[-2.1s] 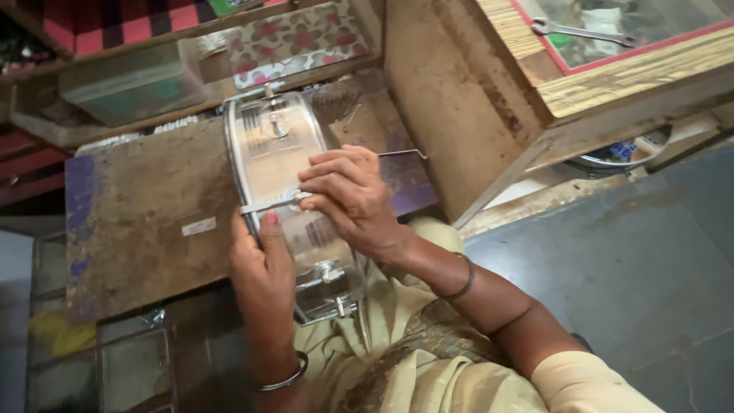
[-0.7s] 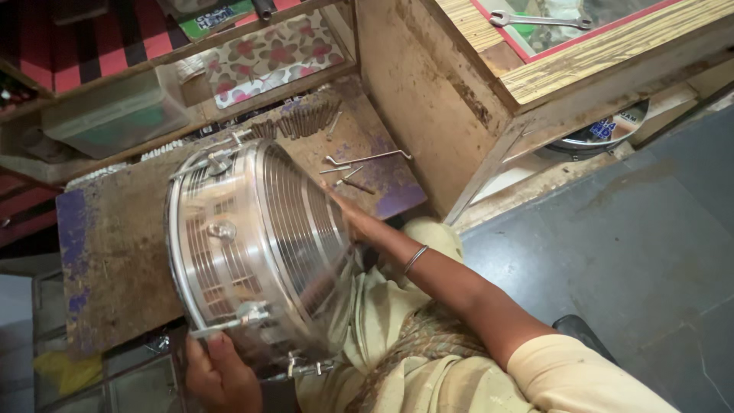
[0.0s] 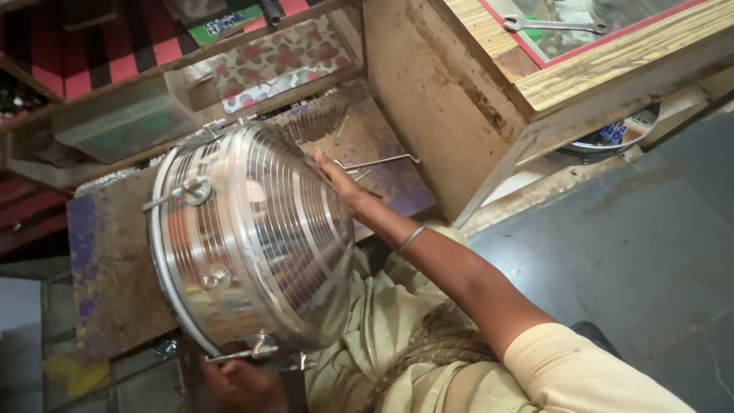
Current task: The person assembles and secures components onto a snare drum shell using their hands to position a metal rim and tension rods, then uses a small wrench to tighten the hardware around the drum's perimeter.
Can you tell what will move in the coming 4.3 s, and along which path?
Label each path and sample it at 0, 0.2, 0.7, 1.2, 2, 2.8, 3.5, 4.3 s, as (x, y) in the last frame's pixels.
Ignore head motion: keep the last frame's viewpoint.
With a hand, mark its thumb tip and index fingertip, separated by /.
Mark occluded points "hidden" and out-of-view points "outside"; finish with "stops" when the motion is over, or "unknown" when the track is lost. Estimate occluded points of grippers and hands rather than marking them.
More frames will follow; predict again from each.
shiny steel drum with conical shell: (250, 241) (248, 233) (250, 226) (240, 201) (247, 193) (254, 191) (255, 187) (289, 188)
left hand: (227, 365)/(207, 348) (246, 351)/(226, 333) (225, 312)/(202, 297) (181, 239)/(181, 226) (165, 159)/(180, 170) (172, 163)/(177, 167) (194, 176)/(168, 149) (236, 158)/(207, 134)
right hand: (322, 153)/(307, 159) (312, 139)/(292, 142) (299, 139)/(290, 142) (371, 136)/(368, 137) (358, 181)/(361, 176) (362, 193)/(366, 185) (364, 177)/(356, 154) unknown

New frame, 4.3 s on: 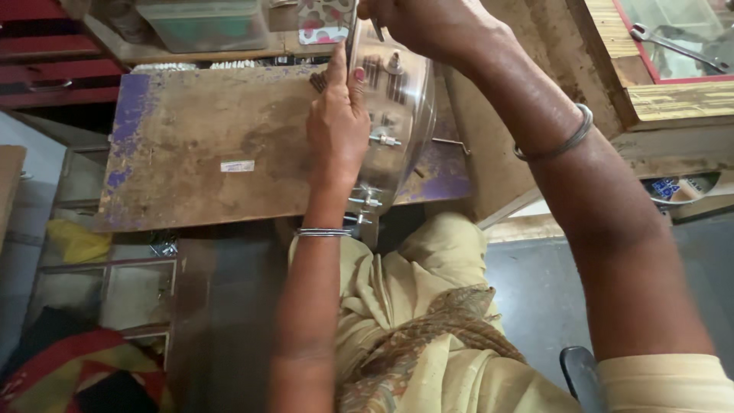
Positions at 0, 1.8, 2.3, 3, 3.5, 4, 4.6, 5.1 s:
shiny steel drum with conical shell: (388, 120) (344, 100) (315, 110) (263, 125) (236, 165) (189, 212) (192, 208) (197, 198)
long offset ring wrench: (447, 142) (447, 142) (447, 142) (447, 142) (424, 118) (417, 119) (433, 107) (414, 119)
hooked metal tension rod: hidden (314, 48) (274, 84) (187, 170) (149, 222) (95, 282) (97, 271) (95, 250)
left hand: (357, 71)/(339, 39) (295, 78)/(272, 44) (255, 109)/(239, 76) (192, 191)/(158, 172) (170, 235)/(156, 224) (140, 289)/(119, 278) (125, 285)/(106, 269) (129, 272)/(101, 257)

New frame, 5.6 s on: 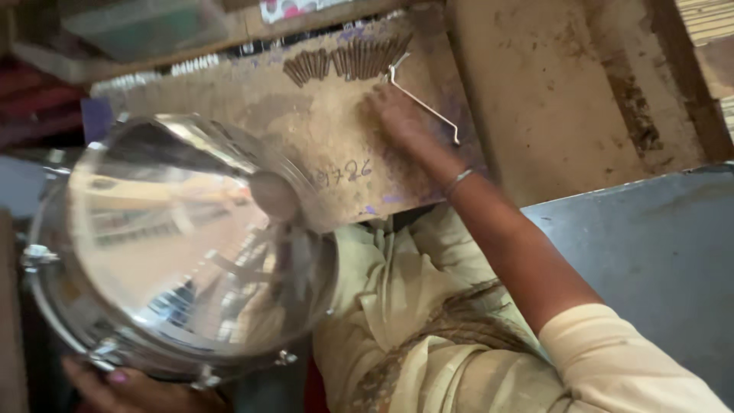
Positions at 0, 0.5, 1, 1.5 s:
shiny steel drum with conical shell: (183, 247) (234, 222) (242, 207) (278, 206)
hooked metal tension rod: (99, 354) (167, 295) (174, 219) (209, 181)
left hand: (124, 378)/(92, 355) (154, 324)/(122, 302) (154, 267)/(113, 232) (197, 217)/(147, 184)
right hand: (385, 113)/(375, 94) (374, 117)/(378, 116) (405, 124)/(400, 126) outside/(355, 10)

